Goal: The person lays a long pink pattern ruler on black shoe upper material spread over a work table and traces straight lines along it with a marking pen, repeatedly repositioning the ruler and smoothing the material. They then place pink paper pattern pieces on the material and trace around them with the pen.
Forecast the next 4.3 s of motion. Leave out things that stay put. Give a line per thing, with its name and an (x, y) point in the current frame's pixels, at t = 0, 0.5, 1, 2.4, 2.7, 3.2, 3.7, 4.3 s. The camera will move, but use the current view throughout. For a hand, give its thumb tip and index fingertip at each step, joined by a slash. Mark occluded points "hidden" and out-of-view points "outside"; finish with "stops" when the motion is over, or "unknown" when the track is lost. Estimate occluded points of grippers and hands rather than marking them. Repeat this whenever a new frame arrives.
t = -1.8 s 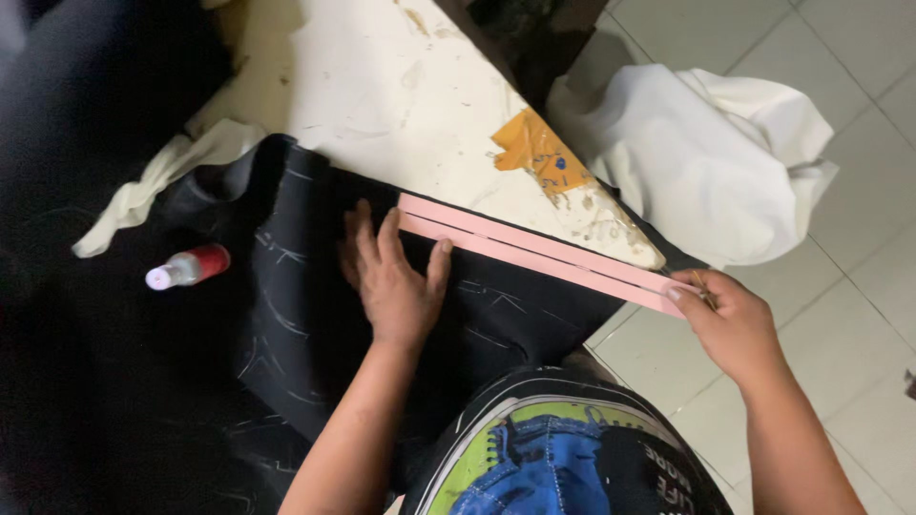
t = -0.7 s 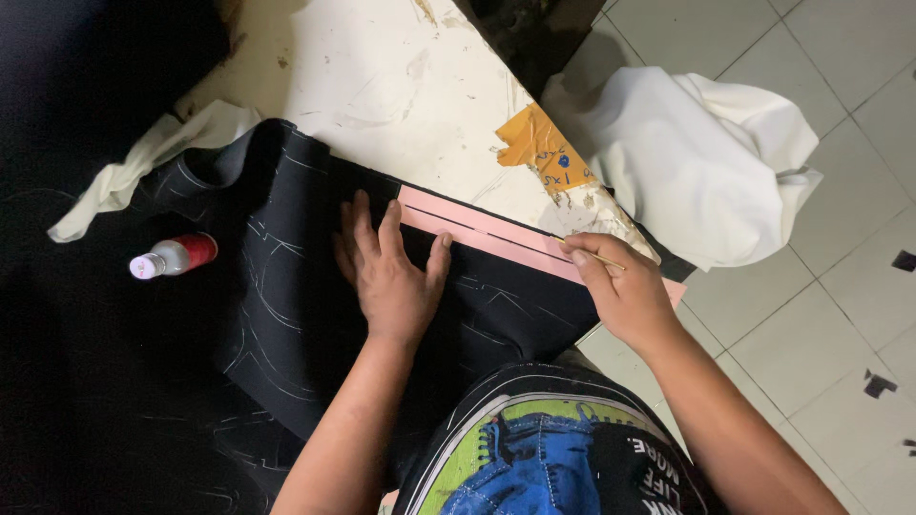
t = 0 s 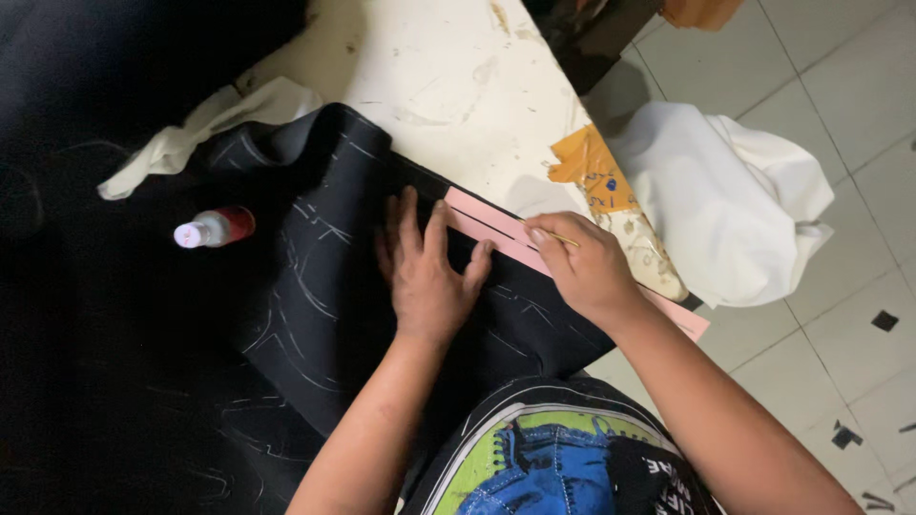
long pink pattern ruler: (541, 249) (483, 235) (565, 267) (519, 243) (565, 266) (452, 221) (450, 219) (572, 283)
thin gold marking pen: (555, 237) (482, 202) (624, 302) (540, 264) (472, 231) (460, 195) (588, 269) (699, 333)
left hand: (488, 247)/(440, 202) (474, 250)/(424, 204) (487, 251)/(441, 209) (482, 247)/(433, 205) (472, 251)/(427, 206) (470, 249)/(422, 207) (473, 251)/(423, 208) (508, 260)/(460, 221)
right hand: (540, 233)/(533, 225) (473, 203)/(464, 192) (606, 298)/(597, 287) (528, 257)/(517, 241) (461, 229)/(451, 213) (447, 197)/(439, 194) (439, 187)/(440, 188) (689, 344)/(692, 337)

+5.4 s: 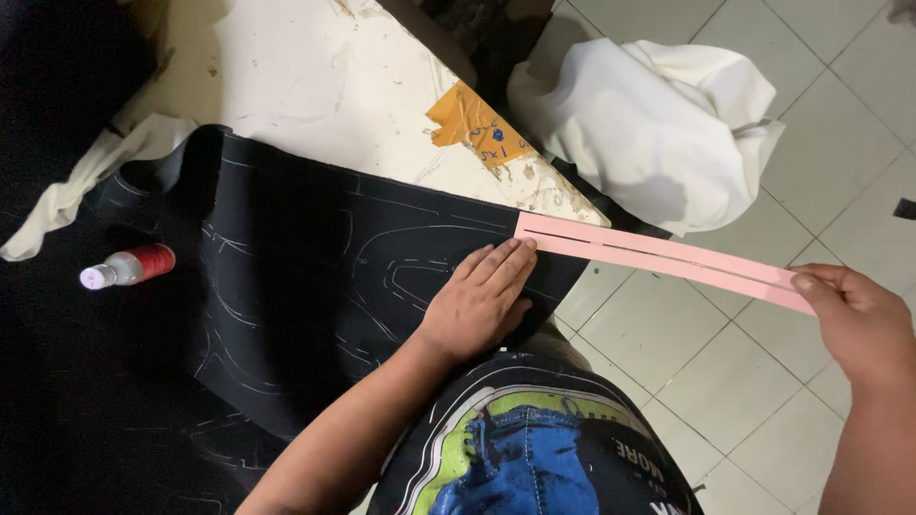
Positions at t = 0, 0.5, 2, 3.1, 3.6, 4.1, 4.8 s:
long pink pattern ruler: (670, 259) (656, 251) (635, 235) (767, 275) (531, 289) (391, 237) (404, 238)
thin gold marking pen: hidden hidden (544, 203) hidden (555, 270) (404, 212) (409, 213)
black shoe upper material: (279, 329) (279, 329) (279, 329) (261, 336) (198, 360) (147, 378) (179, 379)
left hand: (527, 305)/(532, 253) (524, 303)/(526, 248) (517, 294)/(516, 236) (388, 263)/(305, 195) (218, 254)/(233, 231) (173, 248)/(171, 233) (287, 240)/(240, 228)
right hand: (802, 281)/(800, 276) (785, 270)/(784, 268) (528, 201)/(525, 195) (790, 253)/(781, 239) (546, 280)/(540, 266) (385, 224)/(388, 213) (390, 224)/(394, 214)

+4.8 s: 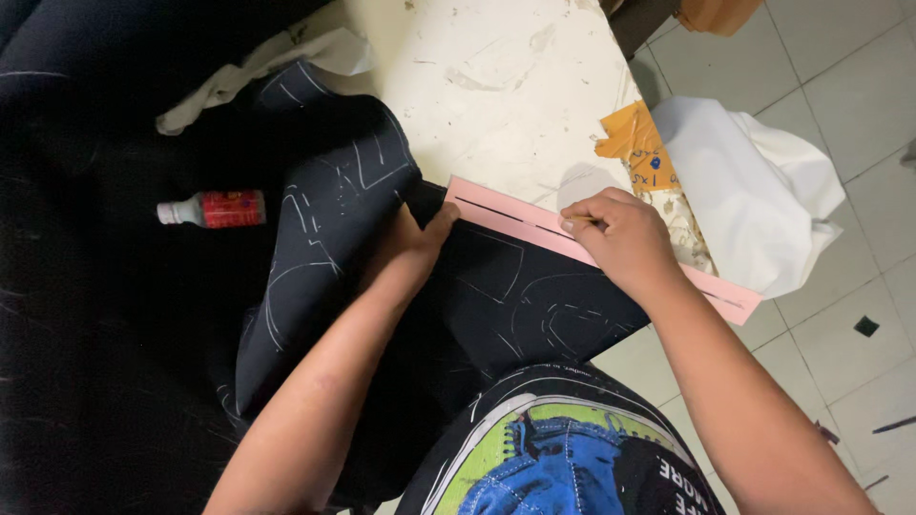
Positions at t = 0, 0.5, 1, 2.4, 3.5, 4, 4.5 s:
long pink pattern ruler: (572, 240) (581, 243) (584, 246) (577, 260) (579, 257) (579, 256) (572, 251)
thin gold marking pen: (587, 220) hidden hidden hidden hidden (639, 261) (622, 257)
left hand: (457, 209)/(398, 181) (457, 212)/(445, 185) (457, 212)/(447, 186) (451, 220)/(425, 197) (453, 224)/(444, 210) (454, 224)/(444, 209) (455, 222)/(456, 210)
right hand: (566, 225)/(568, 216) (732, 264)/(760, 256) (712, 298)/(719, 292) (702, 313)/(705, 308) (746, 301)/(744, 293) (615, 258)/(610, 248) (604, 253)/(597, 242)

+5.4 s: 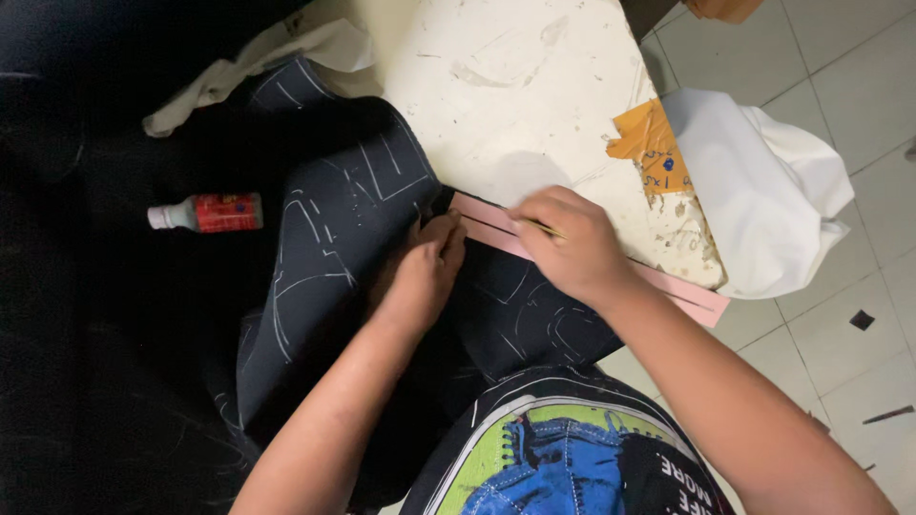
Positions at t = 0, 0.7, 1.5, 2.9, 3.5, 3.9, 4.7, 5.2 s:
long pink pattern ruler: (518, 237) (590, 256) (571, 250) (597, 257) (654, 267) (688, 282) (670, 276) (554, 235)
thin gold marking pen: (535, 225) (664, 273) (607, 250) (653, 262) (522, 196) (498, 184) (502, 213) (570, 257)
left hand: (460, 240)/(456, 219) (511, 250)/(463, 211) (499, 246)/(464, 211) (550, 263)/(498, 222) (540, 253)/(503, 212) (520, 243)/(502, 219) (520, 251)/(501, 230) (523, 246)/(504, 231)
right hand: (522, 226)/(518, 216) (635, 268)/(629, 253) (584, 245)/(579, 232) (641, 260)/(635, 258) (515, 196)/(506, 188) (494, 186)/(486, 177) (491, 215)/(488, 199) (568, 257)/(559, 241)

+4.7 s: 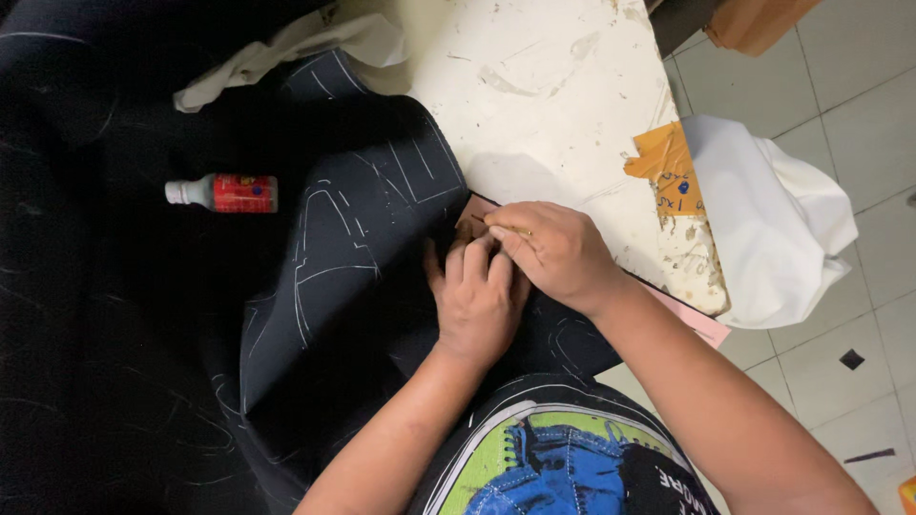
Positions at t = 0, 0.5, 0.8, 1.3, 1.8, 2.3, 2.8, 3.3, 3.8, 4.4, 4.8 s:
long pink pattern ruler: (673, 309) (559, 255) (579, 262) (600, 275) (598, 276) (601, 284) (623, 236) (628, 209) (628, 209) (628, 209) (622, 215)
thin gold marking pen: (510, 229) (574, 280) (600, 290) (628, 317) (637, 320) (651, 314) (665, 307) (679, 301) (653, 305) (646, 304) hidden
left hand: (523, 269)/(506, 245) (527, 264)/(509, 247) (547, 270)/(512, 255) (550, 271)/(513, 254) (551, 273)/(514, 256) (549, 282)/(558, 241) (498, 280)/(488, 255) (543, 287)/(536, 249) (543, 287)/(536, 248) (543, 287)/(535, 246) (562, 304)/(540, 241)
right hand: (498, 231)/(497, 214) (572, 279)/(565, 262) (594, 290)/(587, 268) (615, 312)/(614, 293) (626, 316)/(628, 299) (662, 318)/(653, 298) (681, 307)/(687, 305) (691, 280)/(657, 280) (627, 297)/(629, 289) (629, 298)/(626, 293) (696, 306)/(727, 275)

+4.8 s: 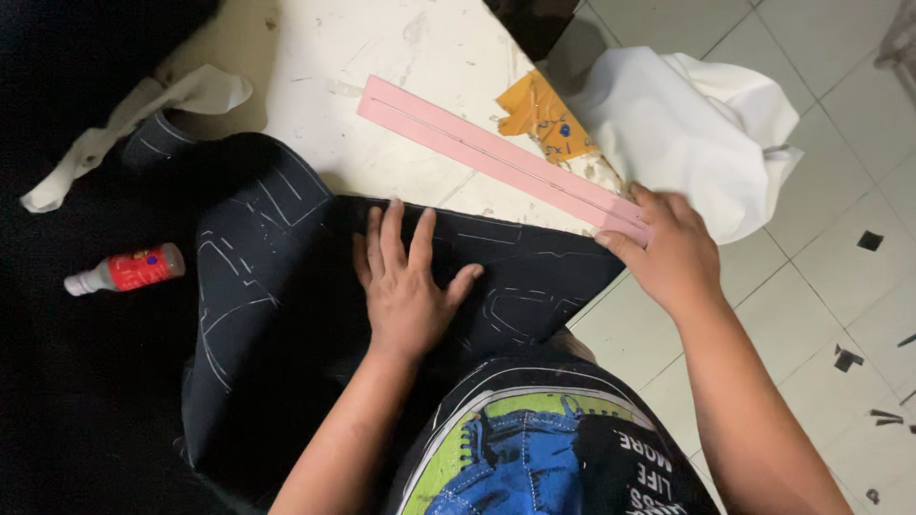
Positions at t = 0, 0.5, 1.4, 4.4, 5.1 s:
long pink pattern ruler: (508, 162) (803, 160) outside (658, 29) outside
black shoe upper material: (236, 336) (257, 339) (400, 353) (355, 417) (299, 423)
left hand: (474, 269)/(426, 213) (464, 266)/(416, 208) (573, 256)/(534, 199) (155, 458)/(133, 445) (390, 331)/(323, 301)
right hand: (616, 230)/(638, 189) (678, 271)/(677, 262) (783, 251)/(778, 243) (627, 117)/(643, 96) (619, 93)/(631, 74)

